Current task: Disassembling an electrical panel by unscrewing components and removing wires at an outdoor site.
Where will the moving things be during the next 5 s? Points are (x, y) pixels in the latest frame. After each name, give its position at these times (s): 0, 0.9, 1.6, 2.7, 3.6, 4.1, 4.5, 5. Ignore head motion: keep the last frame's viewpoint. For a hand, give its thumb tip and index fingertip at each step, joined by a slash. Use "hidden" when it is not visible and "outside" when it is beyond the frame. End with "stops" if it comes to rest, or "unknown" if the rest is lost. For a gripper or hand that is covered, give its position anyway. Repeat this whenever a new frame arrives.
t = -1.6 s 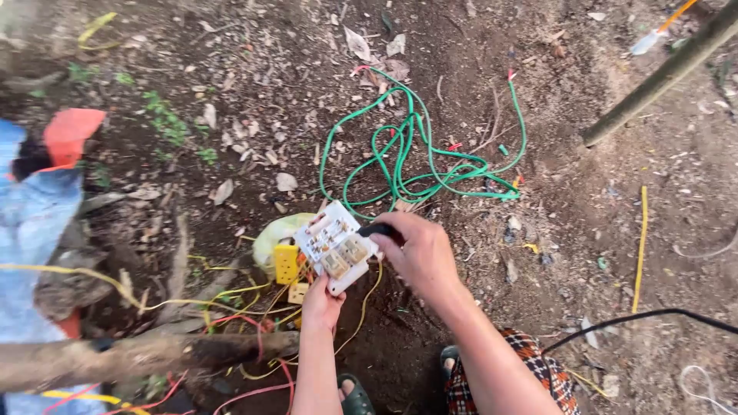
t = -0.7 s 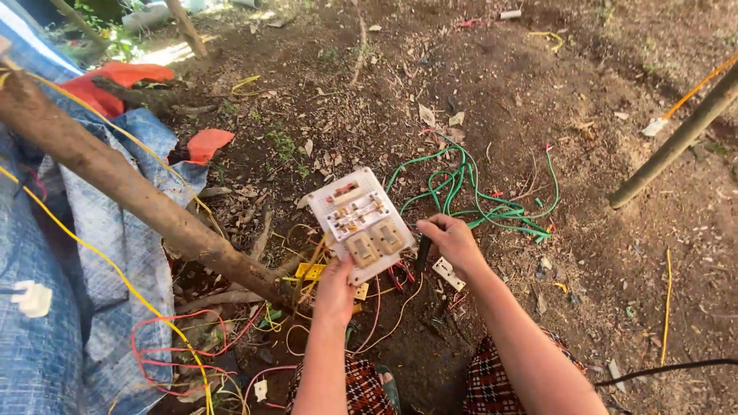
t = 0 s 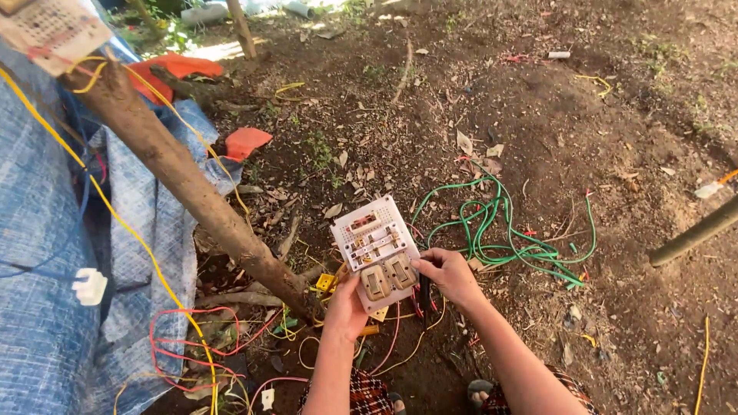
white electrical switch panel: (377, 252) (380, 253) (377, 250) (371, 249) (369, 248) (363, 246) stops
black-handled screwdriver: (424, 285) (434, 272) (433, 260) (421, 262) (420, 267) (420, 265) (411, 268) (409, 273)
left hand: (358, 276)/(366, 264) (361, 255)/(373, 268) (354, 250)/(362, 264) (348, 247)/(364, 265) (349, 242)/(365, 263) (343, 243)/(360, 264) (343, 243)/(356, 263) (345, 249)/(340, 253)
right hand: (414, 265)/(415, 267) (438, 255)/(440, 251) (448, 254)/(447, 247) (431, 263)/(422, 249) (420, 276)/(418, 264) (424, 274)/(420, 262) (417, 276)/(415, 265) (409, 281)/(416, 266)

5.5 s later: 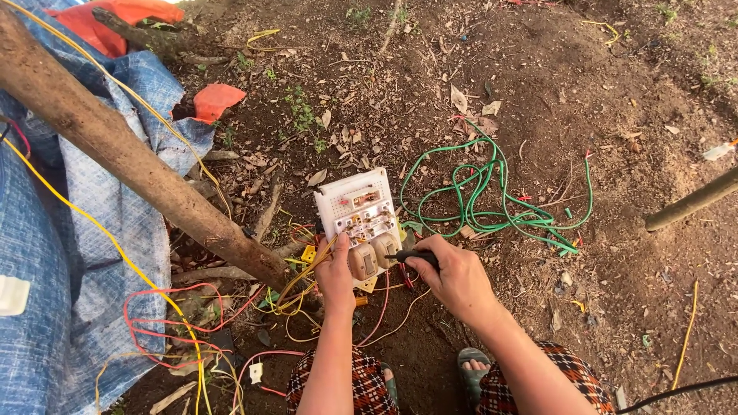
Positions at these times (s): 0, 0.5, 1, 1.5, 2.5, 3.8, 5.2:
white electrical switch panel: (360, 226) (349, 225) (351, 218) (361, 222) (342, 220) (344, 226) (344, 229)
black-handled screwdriver: (412, 256) (399, 254) (403, 262) (398, 265) (399, 253) stops
left hand: (346, 234)/(343, 230) (337, 230)/(327, 231) (343, 234)/(337, 230) (357, 238)/(351, 240) (333, 235)/(326, 233) (335, 230)/(322, 236) (332, 235)/(332, 248)
right hand: (412, 260)/(418, 252) (417, 260)/(405, 269) (414, 274)/(410, 264) (410, 282)/(405, 269) (397, 262)/(411, 253) (393, 267)/(394, 248) (400, 265)/(398, 251)

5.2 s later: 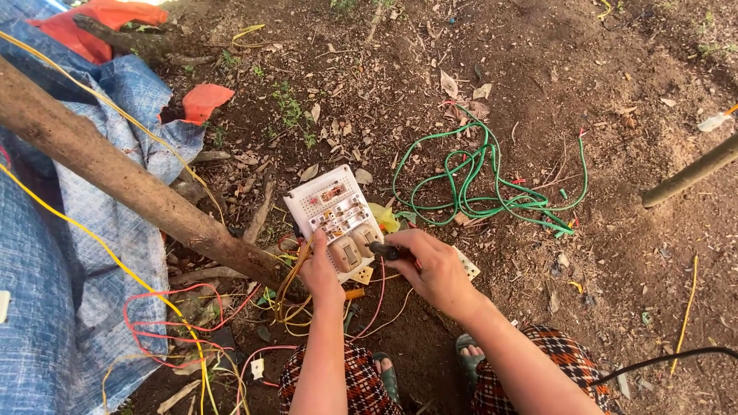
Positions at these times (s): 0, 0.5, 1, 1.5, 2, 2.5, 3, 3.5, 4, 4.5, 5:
left hand: (323, 229)/(326, 242) (316, 231)/(331, 255) (317, 228)/(332, 252) (321, 227)/(334, 258) (321, 226)/(336, 249) (321, 225)/(337, 247) (322, 234)/(324, 240) (325, 226)/(337, 245) (324, 226)/(326, 240) (325, 226)/(338, 246) (313, 228)/(335, 252)
right hand: (389, 257)/(385, 243) (390, 256)/(406, 237) (401, 246)/(389, 233) (393, 252)/(393, 237) (386, 261)/(385, 243) (393, 258)/(395, 246) (394, 256)/(396, 246) (389, 256)/(396, 247) (393, 259)/(397, 254) (398, 251)/(407, 237) (400, 249)/(397, 233)

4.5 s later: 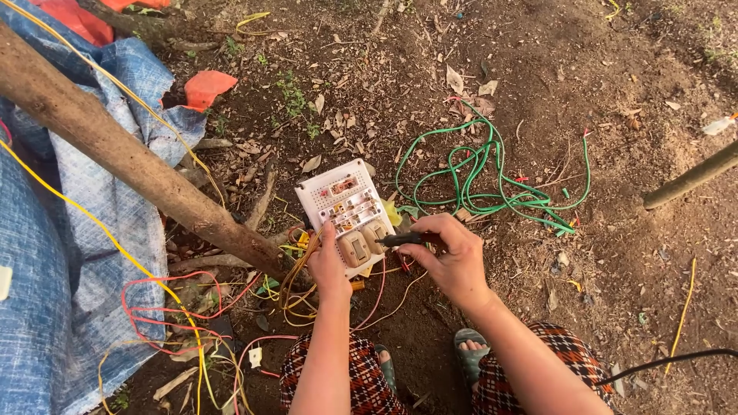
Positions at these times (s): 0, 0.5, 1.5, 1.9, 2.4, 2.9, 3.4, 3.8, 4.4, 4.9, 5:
white electrical switch panel: (346, 219) (342, 217) (349, 219) (348, 219) (348, 219) (345, 218) (339, 205) (346, 205) (347, 204) (335, 198) (340, 200)
left hand: (330, 219)/(341, 240) (317, 220)/(339, 245) (331, 217)/(346, 241) (334, 219)/(338, 235) (331, 217)/(345, 240) (330, 216)/(343, 239) (335, 221)/(329, 221) (341, 224)/(337, 226) (343, 225)/(339, 228) (331, 222)/(327, 221) (335, 222)/(329, 219)
right hand: (404, 245)/(414, 231) (406, 243)/(404, 227) (408, 239)/(415, 227) (404, 248)/(416, 238) (402, 250)/(402, 238) (404, 251)/(408, 243) (421, 250)/(420, 246) (409, 255)/(407, 245) (402, 263)/(394, 260) (396, 252)/(396, 242) (404, 258)/(399, 260)

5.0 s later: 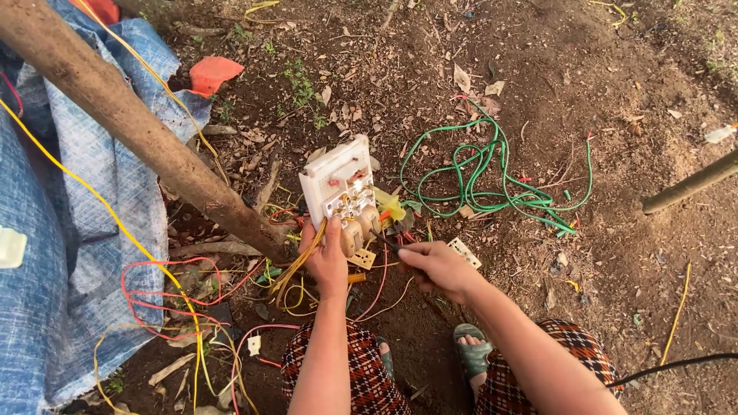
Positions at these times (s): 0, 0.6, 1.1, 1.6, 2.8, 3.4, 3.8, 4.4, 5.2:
right hand: (406, 256)/(399, 258) (399, 261)/(399, 253) (413, 245)/(405, 245) (404, 264)/(409, 253) (403, 258)/(400, 276) (404, 258)/(404, 269) (412, 246)/(412, 253) (413, 247)/(417, 249) (409, 258)/(412, 245)

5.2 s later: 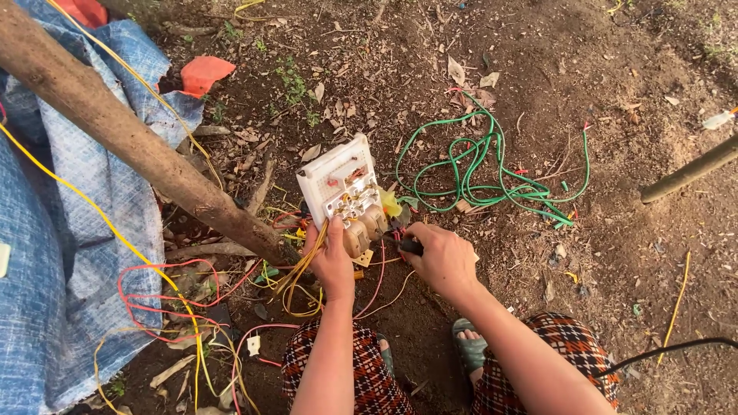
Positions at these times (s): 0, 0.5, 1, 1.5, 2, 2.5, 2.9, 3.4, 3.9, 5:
white electrical switch panel: (344, 195) (354, 195) (352, 198) (350, 199) (347, 198) (328, 207) (326, 203) (329, 209) (326, 205) (316, 214)
black-handled screwdriver: (406, 244) (394, 234) (394, 237) (393, 238) (399, 235) (466, 223) (489, 252) (486, 253) (457, 200) (404, 259)
left hand: (337, 219)/(334, 216) (349, 218)/(345, 217) (347, 216)/(342, 215) (345, 217)/(338, 216) (341, 218)/(336, 217) (317, 224)/(315, 229) (301, 214)/(315, 230) (297, 233)/(316, 237) (310, 222)/(307, 225) (301, 240)/(290, 229)
right hand: (409, 254)/(411, 241) (393, 242)/(395, 231) (397, 242)/(393, 232) (394, 244)/(391, 233) (394, 240)/(394, 229) (453, 234)/(461, 231) (481, 264)/(488, 267) (479, 257)/(481, 267) (447, 209)/(452, 203) (411, 274)/(406, 256)

